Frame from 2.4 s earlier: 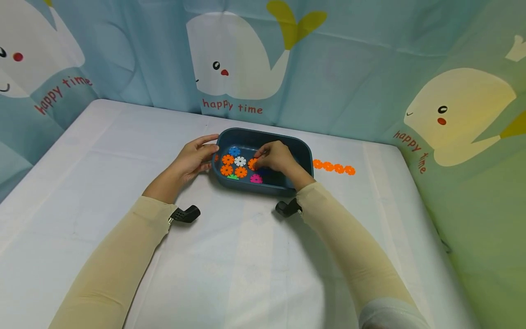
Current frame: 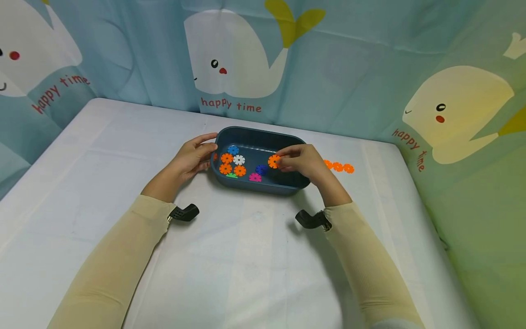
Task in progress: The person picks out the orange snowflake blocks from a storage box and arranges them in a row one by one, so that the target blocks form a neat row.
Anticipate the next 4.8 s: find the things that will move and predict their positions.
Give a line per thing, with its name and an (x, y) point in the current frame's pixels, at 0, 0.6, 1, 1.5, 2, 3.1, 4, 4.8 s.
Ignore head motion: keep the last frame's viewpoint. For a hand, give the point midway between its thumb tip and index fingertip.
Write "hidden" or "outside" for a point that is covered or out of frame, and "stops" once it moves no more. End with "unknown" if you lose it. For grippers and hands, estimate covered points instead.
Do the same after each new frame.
orange snowflake block: (275, 162) (282, 161) (289, 159) (296, 158) (303, 157) (318, 160) (321, 166) (318, 170)
right hand: (288, 159) (296, 158) (303, 156) (310, 155) (316, 155) (332, 156) (334, 163) (331, 168)

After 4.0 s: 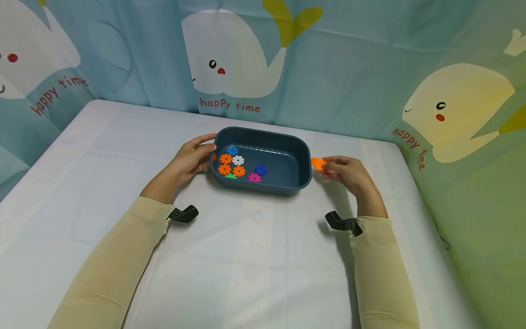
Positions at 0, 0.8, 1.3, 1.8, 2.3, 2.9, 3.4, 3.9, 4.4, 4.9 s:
right hand: (334, 163) (330, 168) (330, 168) (330, 169) (331, 168) (321, 151) (266, 158) (250, 166) (248, 169) (246, 171)

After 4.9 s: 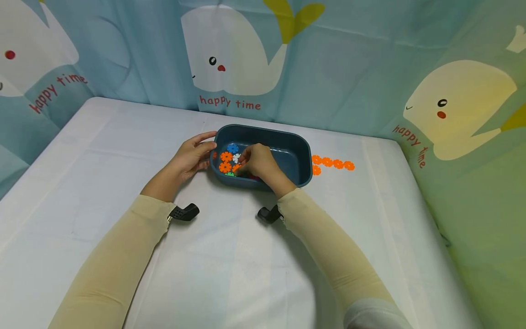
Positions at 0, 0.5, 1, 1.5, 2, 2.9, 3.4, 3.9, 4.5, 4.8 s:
orange snowflake block: (238, 168) (238, 168) (239, 168) (240, 167) (242, 167) (243, 167) (245, 166) (251, 165) (261, 163) (266, 161)
right hand: (247, 169) (247, 169) (247, 169) (249, 166) (251, 165) (255, 164) (258, 163) (264, 163) (274, 161) (279, 158)

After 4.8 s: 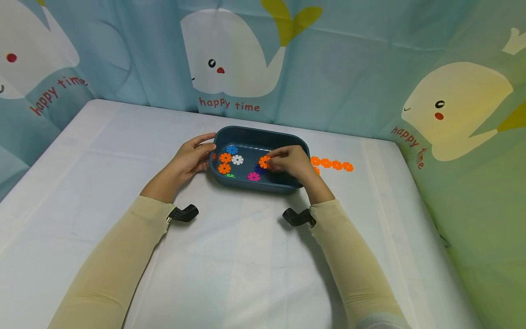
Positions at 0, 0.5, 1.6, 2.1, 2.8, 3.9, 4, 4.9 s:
orange snowflake block: (265, 162) (269, 161) (284, 160) (294, 159) (314, 159) (326, 169) (326, 170) (326, 173)
right hand: (278, 159) (282, 158) (298, 157) (309, 156) (328, 155) (341, 167) (341, 168) (341, 171)

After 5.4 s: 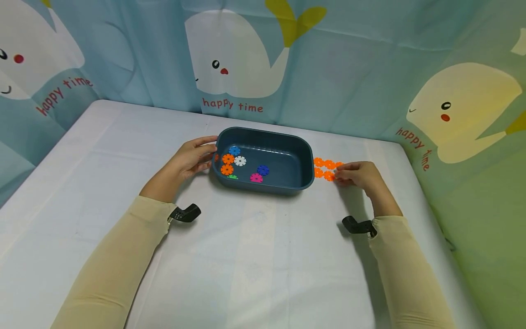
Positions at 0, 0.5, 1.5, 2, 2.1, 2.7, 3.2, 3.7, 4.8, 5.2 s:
right hand: (346, 170) (322, 137) (242, 153) (238, 155) (237, 156) (237, 159) stops

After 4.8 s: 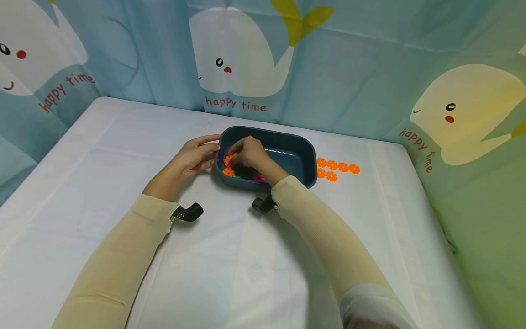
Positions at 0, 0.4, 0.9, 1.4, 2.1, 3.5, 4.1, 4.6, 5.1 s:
orange snowflake block: (229, 161) (231, 161) (233, 160) (240, 161) (246, 160) (270, 163) (280, 164) (287, 163) (298, 162)
right hand: (240, 160) (242, 159) (246, 157) (251, 158) (258, 159) (283, 162) (293, 161) (300, 162) (312, 161)

